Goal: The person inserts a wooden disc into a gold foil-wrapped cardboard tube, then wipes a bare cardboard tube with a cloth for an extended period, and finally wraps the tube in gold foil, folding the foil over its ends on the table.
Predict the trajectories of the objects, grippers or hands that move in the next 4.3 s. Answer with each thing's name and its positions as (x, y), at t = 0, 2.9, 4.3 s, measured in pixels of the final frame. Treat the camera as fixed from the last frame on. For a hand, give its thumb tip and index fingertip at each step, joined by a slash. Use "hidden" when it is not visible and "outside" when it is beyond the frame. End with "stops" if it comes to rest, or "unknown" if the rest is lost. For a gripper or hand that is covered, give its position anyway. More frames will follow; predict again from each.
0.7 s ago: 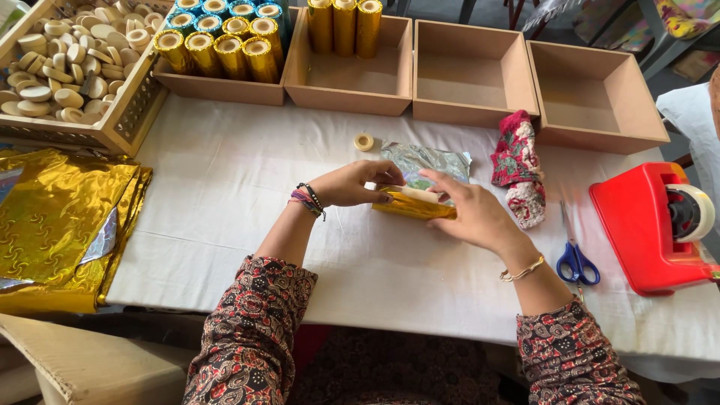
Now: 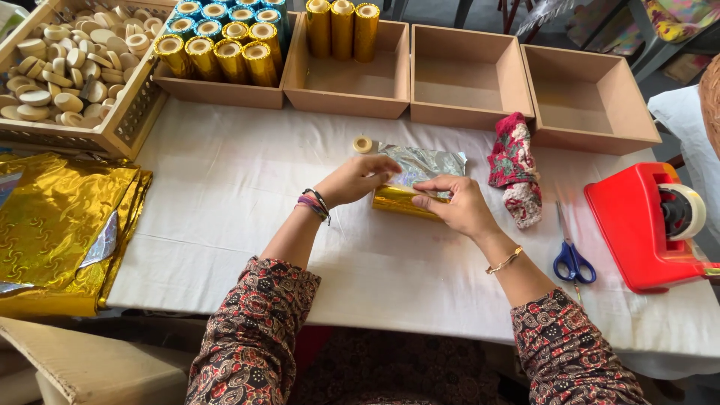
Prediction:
left hand: (391, 179)/(397, 174) (390, 185)/(386, 184) (389, 184)/(384, 182)
right hand: (414, 201)/(415, 188) (700, 284)/(693, 281) (408, 196)/(399, 189)

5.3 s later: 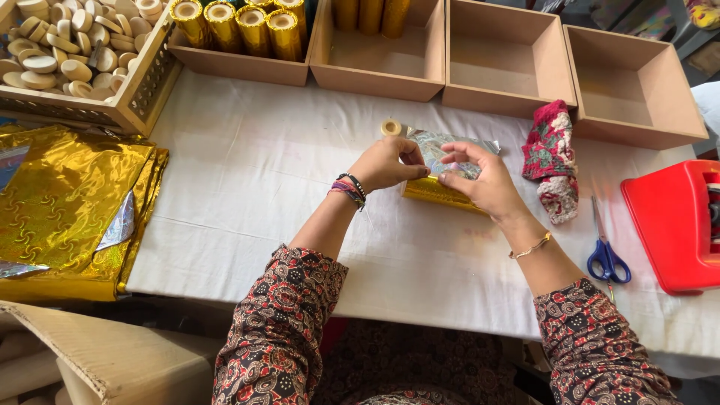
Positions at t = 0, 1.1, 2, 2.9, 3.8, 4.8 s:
cardboard tube in gold foil: (443, 191) (451, 180) (447, 175) (449, 179) (442, 168) (443, 166)
gold foil sheet with silver back: (450, 161) (444, 155) (440, 149) (440, 149) (432, 144) (427, 148)
left hand: (425, 172)/(418, 169) (402, 125)/(406, 130) (408, 138)/(415, 127) (407, 132)/(412, 118) (399, 155)/(400, 143) (383, 133)/(387, 115)
right hand: (443, 175)/(442, 154) (439, 178)/(435, 164) (439, 196)/(430, 163) (441, 199)/(425, 165) (439, 182)/(421, 157) (436, 170)/(419, 154)

